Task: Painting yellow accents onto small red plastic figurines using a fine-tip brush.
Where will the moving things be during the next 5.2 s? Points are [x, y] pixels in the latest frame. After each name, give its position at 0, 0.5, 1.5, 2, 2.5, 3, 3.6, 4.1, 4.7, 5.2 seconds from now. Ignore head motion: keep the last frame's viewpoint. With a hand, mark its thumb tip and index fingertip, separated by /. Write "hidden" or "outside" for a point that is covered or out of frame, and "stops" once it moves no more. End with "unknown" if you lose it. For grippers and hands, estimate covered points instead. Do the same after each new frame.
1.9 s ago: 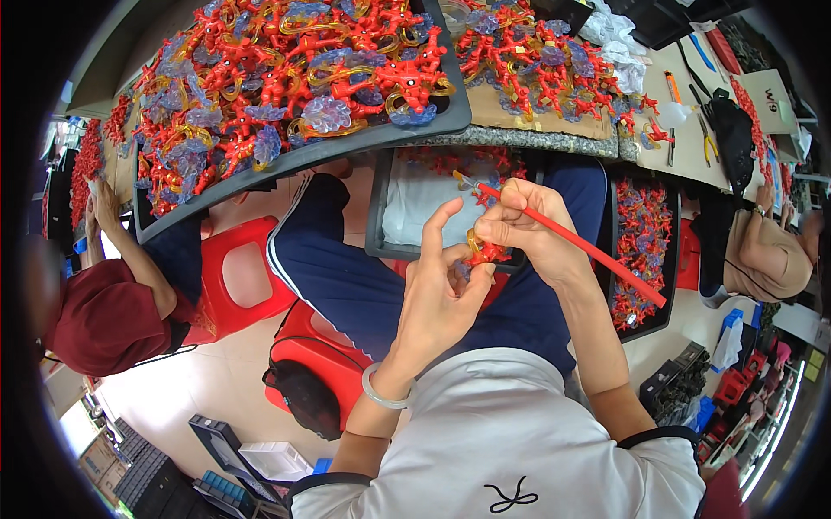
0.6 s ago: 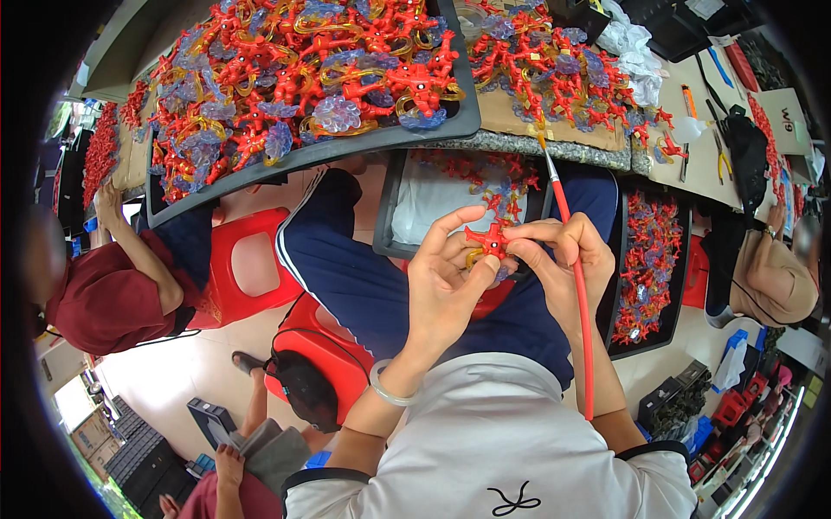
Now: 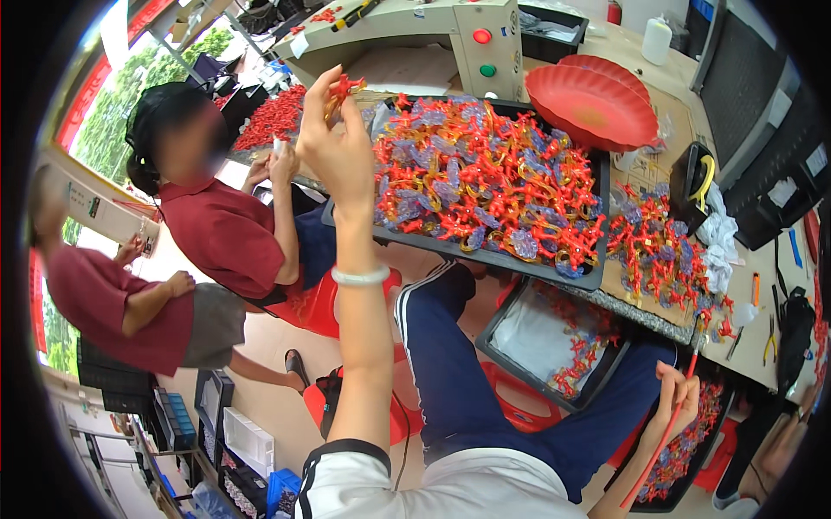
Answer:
red-handled paintbrush: [677, 410] [684, 412] [667, 460] [648, 431] [639, 417] [641, 413] [634, 422] [630, 419] [638, 417] [638, 411]
red figurine with blue base: [341, 92] [396, 109] hidden hidden hidden hidden hidden hidden hidden hidden
red figurine with blue base: hidden hidden hidden [576, 350] [591, 380] [597, 395] [591, 392] [598, 397] stops
left hand: [350, 98]/[343, 75] [387, 115]/[389, 104] [564, 335]/[572, 322] [570, 357]/[569, 349] [576, 385]/[587, 378] [586, 388]/[591, 388] [578, 385]/[595, 386] [582, 392]/[600, 392] [586, 395]/[605, 383] [586, 391]/[605, 377]
right hand: [672, 374]/[675, 396] [683, 376]/[684, 399] [666, 427]/[665, 447] [633, 403]/[636, 398] [628, 389]/[627, 367] [610, 385]/[629, 394] [607, 386]/[624, 394] [607, 389]/[628, 397] [616, 392]/[634, 401] [615, 393]/[632, 402]

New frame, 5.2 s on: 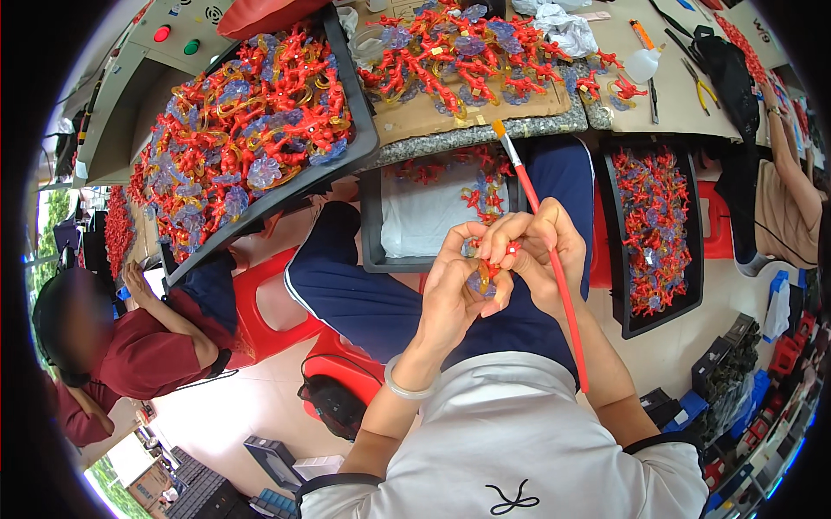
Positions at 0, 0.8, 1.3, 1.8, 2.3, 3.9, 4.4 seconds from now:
red-handled paintbrush: [553, 253] [687, 208] [583, 237] [581, 242] [555, 271] [597, 242] [613, 285]
left hand: [472, 262]/[487, 232] [427, 242]/[433, 232] [402, 187]/[396, 173] [413, 192]/[405, 172] [474, 275]/[470, 274] [475, 266]/[457, 204] [470, 280]/[441, 211]
right hand: [502, 248]/[538, 245] [696, 185]/[702, 197] [582, 213]/[592, 218] [576, 218]/[588, 225] [521, 236]/[522, 226] [581, 243]/[577, 229] [520, 284]/[526, 257]

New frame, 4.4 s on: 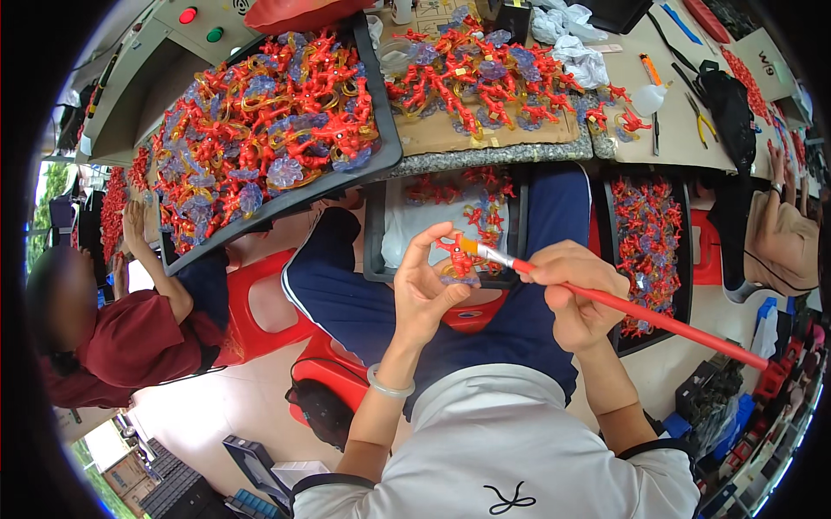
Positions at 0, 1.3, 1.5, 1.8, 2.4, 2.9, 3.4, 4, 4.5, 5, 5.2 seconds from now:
red-handled paintbrush: [610, 301] [526, 289] [560, 274] [562, 278] [612, 293] [617, 294] [628, 270] [562, 305] [580, 286] stops
red figurine with blue base: [458, 261] [476, 256] [486, 261] [485, 265] [473, 259] [470, 261] [477, 277] stops
left hand: [473, 292]/[448, 225] [477, 285]/[467, 220] [486, 284]/[474, 221] [507, 296]/[490, 237] [473, 277]/[469, 232] [464, 277]/[449, 235] [471, 292]/[459, 247] [479, 288]/[464, 245] stops
right hand: [526, 297]/[532, 273] [479, 255]/[505, 251] [497, 243]/[527, 243] [504, 248]/[534, 249] [550, 296]/[527, 273] [534, 295]/[524, 279] [527, 278]/[522, 278] [502, 259]/[527, 255] [493, 256]/[535, 251] stops

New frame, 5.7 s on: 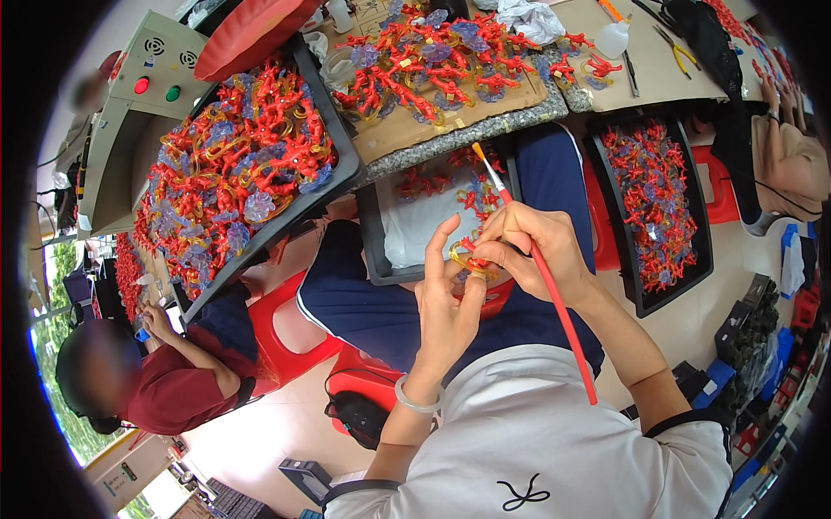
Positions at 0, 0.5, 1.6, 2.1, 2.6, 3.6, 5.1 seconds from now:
red-handled paintbrush: [543, 267] [568, 247] [573, 248] [685, 254] [678, 257] [525, 280] [618, 246]
red figurine with blue base: [474, 261] [479, 266] [483, 264] [649, 179] hidden hidden hidden
left hand: [471, 276]/[451, 223] [479, 279]/[458, 227] [480, 263]/[453, 213] [464, 247]/[447, 210] [416, 208]/[400, 185] [468, 281]/[411, 246] [464, 278]/[454, 254]
right hand: [482, 246]/[526, 245] [494, 248]/[537, 230] [492, 242]/[530, 222] [660, 180]/[674, 201] [677, 199]/[681, 226] [469, 254]/[467, 243] [502, 274]/[507, 266]

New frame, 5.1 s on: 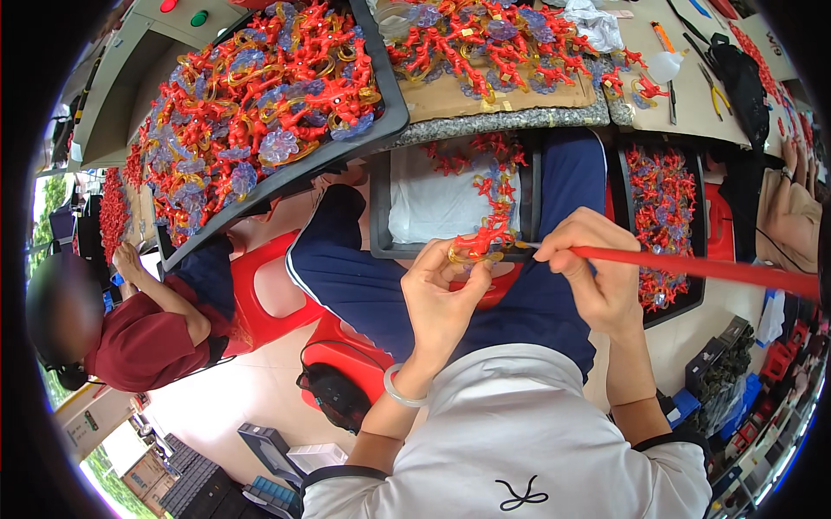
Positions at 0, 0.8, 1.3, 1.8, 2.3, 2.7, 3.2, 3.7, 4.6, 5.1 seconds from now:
red-handled paintbrush: [660, 261] [619, 230] [582, 265] [579, 265] [568, 269] [567, 263] [642, 285] [636, 257] [637, 258] [583, 292]
red figurine with blue base: [482, 244] [486, 253] [493, 247] [485, 261] [463, 257] [479, 241] [480, 236] [482, 255] [487, 252] [501, 249]
left hand: [486, 265]/[480, 238] [481, 267]/[490, 255] [467, 243]/[504, 243] [451, 238]/[476, 246] [440, 232]/[471, 240] [486, 253]/[473, 211] [492, 263]/[460, 208] [505, 272]/[484, 231] [506, 280]/[477, 233] [511, 281]/[495, 228]
right hand: [545, 267]/[546, 260] [559, 197]/[544, 199] [508, 236]/[532, 237] [508, 241]/[535, 242] [493, 247]/[516, 239] [511, 222]/[510, 210] [532, 276]/[527, 252] [534, 264]/[531, 259] [580, 238]/[569, 238] [519, 237]/[554, 240]

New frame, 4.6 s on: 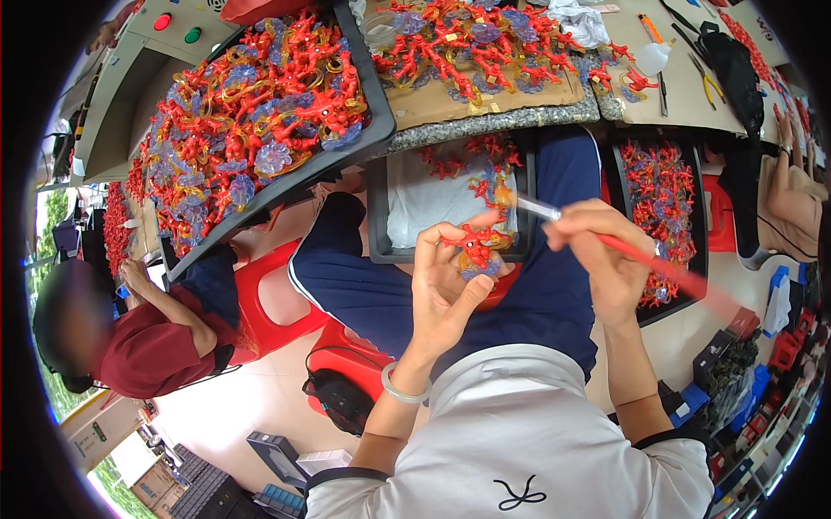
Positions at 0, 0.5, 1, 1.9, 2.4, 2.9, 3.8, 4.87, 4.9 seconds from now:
red-handled paintbrush: [626, 250] [576, 287] [571, 289] [636, 249] [642, 247] [634, 281] [512, 260] [574, 259] [574, 259]
red figurine with blue base: [478, 252] [491, 248] [491, 250] [137, 150] hidden hidden hidden hidden hidden
red figurine with blue base: hidden hidden hidden hidden hidden hidden [477, 235] [509, 244] [509, 243]
left hand: [497, 278]/[467, 234] [502, 279]/[484, 228] [497, 273]/[481, 237] [147, 152]/[135, 153] [330, 230]/[321, 218] [453, 177]/[438, 149] [456, 232]/[467, 216] [511, 275]/[503, 232] [512, 275]/[503, 232]
right hand: [567, 233]/[556, 234] [509, 236]/[544, 237] [510, 241]/[555, 247] [604, 187]/[619, 205] [629, 195]/[594, 205] [606, 252]/[618, 253] [486, 232]/[486, 214] [511, 233]/[530, 232] [512, 232]/[531, 233]

